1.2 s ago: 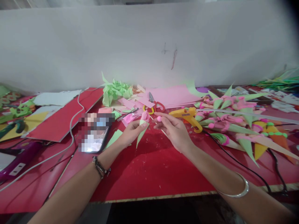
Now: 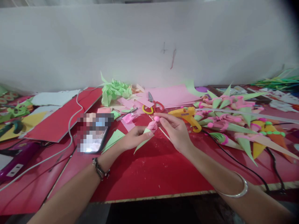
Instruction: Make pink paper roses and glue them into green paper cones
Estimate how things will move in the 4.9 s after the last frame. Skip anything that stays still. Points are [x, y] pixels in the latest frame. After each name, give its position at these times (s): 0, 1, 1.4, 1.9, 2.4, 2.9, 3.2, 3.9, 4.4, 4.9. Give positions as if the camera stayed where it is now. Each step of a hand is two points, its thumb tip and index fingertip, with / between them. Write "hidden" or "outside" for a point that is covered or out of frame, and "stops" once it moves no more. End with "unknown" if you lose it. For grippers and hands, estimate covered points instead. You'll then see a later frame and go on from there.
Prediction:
green paper cone with pink rose: [147, 133] [146, 131] [146, 132] [145, 132] [151, 130] [150, 146] stops
small pink ball: [156, 119] [153, 118] [151, 119] [148, 116] [158, 115] hidden hidden hidden [152, 131] [152, 131]
left hand: [153, 133]/[146, 139] [152, 131]/[144, 137] [152, 132]/[145, 138] [151, 128]/[152, 135] unknown
right hand: [160, 120]/[155, 115] [158, 121]/[151, 112] [156, 124]/[150, 113] [149, 132]/[145, 121] [153, 123]/[153, 122] [149, 132]/[154, 135] [147, 135]/[145, 130] [152, 129]/[151, 132] [157, 122]/[155, 120] [158, 122]/[156, 120]

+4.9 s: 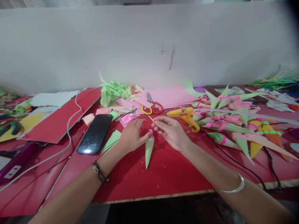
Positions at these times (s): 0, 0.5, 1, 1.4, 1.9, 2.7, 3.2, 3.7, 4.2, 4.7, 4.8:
green paper cone with pink rose: [149, 146] [148, 145] [146, 133] [145, 123] [150, 127] [151, 129] [146, 124] [147, 123] [158, 119] [155, 121] [154, 121]
small pink ball: [151, 131] [153, 130] [152, 123] [152, 117] [154, 112] [155, 113] [143, 107] [144, 108] [172, 109] [156, 106] [155, 105]
left hand: [151, 132]/[148, 123] [153, 140]/[152, 125] [150, 138]/[146, 130] [147, 124]/[144, 134] [154, 131]/[153, 139] [157, 136]/[154, 144] [154, 132]/[154, 128] [155, 132]/[154, 136] [148, 124]/[152, 131] [155, 131]/[158, 133] [159, 136]/[160, 134]
right hand: [156, 122]/[155, 121] [158, 120]/[155, 116] [156, 122]/[154, 120] [156, 122]/[155, 119] [155, 124]/[153, 123] [153, 124]/[153, 117] [150, 128]/[152, 125] [152, 125]/[154, 124] [155, 120]/[156, 121] [152, 124]/[152, 128] [153, 124]/[151, 127]

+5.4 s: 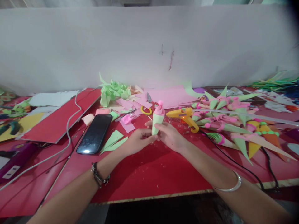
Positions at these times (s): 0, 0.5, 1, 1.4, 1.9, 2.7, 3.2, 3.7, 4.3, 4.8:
green paper cone with pink rose: [157, 120] [138, 117] [135, 120] [140, 117] [136, 116] [140, 117] [143, 119] [152, 129] [150, 131] [149, 129]
small pink ball: [160, 103] hidden hidden hidden hidden [136, 104] [141, 104] [157, 112] [154, 115] [151, 113]
left hand: [158, 137]/[157, 142] [149, 126]/[147, 134] [146, 123]/[152, 127] [148, 124]/[151, 128] [143, 122]/[145, 127] [145, 129]/[147, 131] [147, 132]/[147, 136] [153, 140]/[149, 148] [156, 137]/[153, 141] [156, 133]/[151, 139]
right hand: [154, 125]/[148, 126] [151, 126]/[149, 122] [149, 134]/[148, 134] [147, 135]/[147, 137] [150, 126]/[149, 125] [154, 123]/[151, 123] [157, 121]/[154, 118] [160, 119]/[161, 125] [154, 124]/[155, 127] [157, 120]/[155, 117]

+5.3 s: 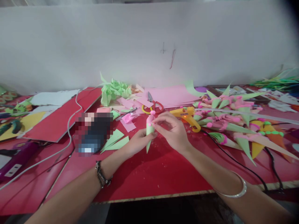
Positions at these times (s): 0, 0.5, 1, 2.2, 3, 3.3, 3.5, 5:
green paper cone with pink rose: [150, 129] [150, 129] [150, 129] [141, 119] [142, 118] [144, 119] [144, 119] [142, 117]
small pink ball: [153, 113] [153, 112] [152, 112] [137, 104] [143, 103] [148, 104] [149, 104] [145, 104]
small lump of pink clay: hidden hidden hidden hidden [152, 125] [151, 124] hidden [147, 128]
left hand: [157, 133]/[152, 139] [157, 133]/[153, 138] [157, 134]/[155, 138] [146, 125]/[144, 131] [150, 122]/[145, 130] [152, 123]/[146, 131] [152, 123]/[147, 131] [150, 123]/[151, 125]
right hand: [155, 124]/[153, 123] [154, 124]/[154, 124] [152, 125]/[152, 118] [149, 132]/[146, 127] [155, 123]/[150, 121] [154, 125]/[150, 122] [154, 125]/[149, 123] [160, 117]/[157, 119]

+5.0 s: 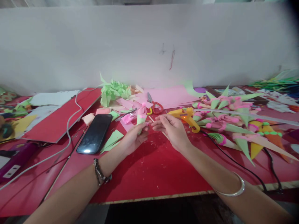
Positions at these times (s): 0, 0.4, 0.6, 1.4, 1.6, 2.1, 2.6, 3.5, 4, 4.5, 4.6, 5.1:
green paper cone with pink rose: [141, 118] [145, 121] [146, 121] [147, 122] [150, 124] [150, 124] [151, 125] [144, 120] [140, 121] stops
small pink ball: [144, 105] [149, 106] [150, 106] [148, 106] [152, 109] [153, 110] [154, 109] [146, 107] [139, 107] [138, 106] stops
small lump of pink clay: [146, 129] [149, 128] [150, 129] [148, 132] [151, 134] [149, 136] [152, 139] hidden hidden [150, 130] [149, 127] [152, 124]
left hand: [149, 124]/[150, 125] [149, 125]/[154, 127] [150, 126]/[155, 129] [151, 127]/[150, 133] [153, 129]/[152, 136] [153, 131]/[151, 139] [157, 133]/[153, 141] [149, 125]/[149, 129] [151, 125]/[151, 129] [151, 124]/[149, 132] [151, 123]/[150, 129] [152, 125]/[152, 128]
right hand: [160, 117]/[157, 119] [159, 119]/[155, 116] [158, 120]/[154, 117] [157, 120]/[155, 118] [156, 121]/[154, 120] [156, 121]/[156, 115] [154, 123]/[153, 116] [152, 127]/[150, 124] [152, 129]/[148, 128] [160, 119]/[158, 120] [161, 117]/[158, 116] [158, 119]/[158, 119]

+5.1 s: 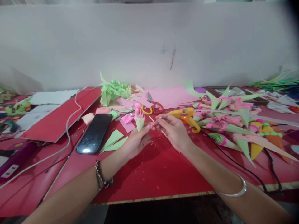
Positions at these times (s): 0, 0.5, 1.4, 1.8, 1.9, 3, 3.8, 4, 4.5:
green paper cone with pink rose: [140, 120] [142, 121] [150, 127] [149, 127] [150, 127] [150, 126] [144, 121] stops
small pink ball: [137, 106] [140, 108] [150, 112] [150, 112] [150, 112] [149, 112] [143, 107] stops
left hand: [152, 125]/[152, 128] [153, 125]/[152, 131] [160, 133]/[155, 141] [160, 134]/[154, 141] [159, 134]/[154, 141] [159, 133]/[157, 141] [152, 125]/[150, 131] stops
right hand: [159, 119]/[158, 118] [158, 120]/[157, 119] [152, 127]/[150, 125] [152, 126]/[151, 125] [152, 126]/[154, 119] [151, 125]/[149, 118] [153, 127]/[151, 128] [158, 120]/[156, 121] [158, 120]/[156, 118]

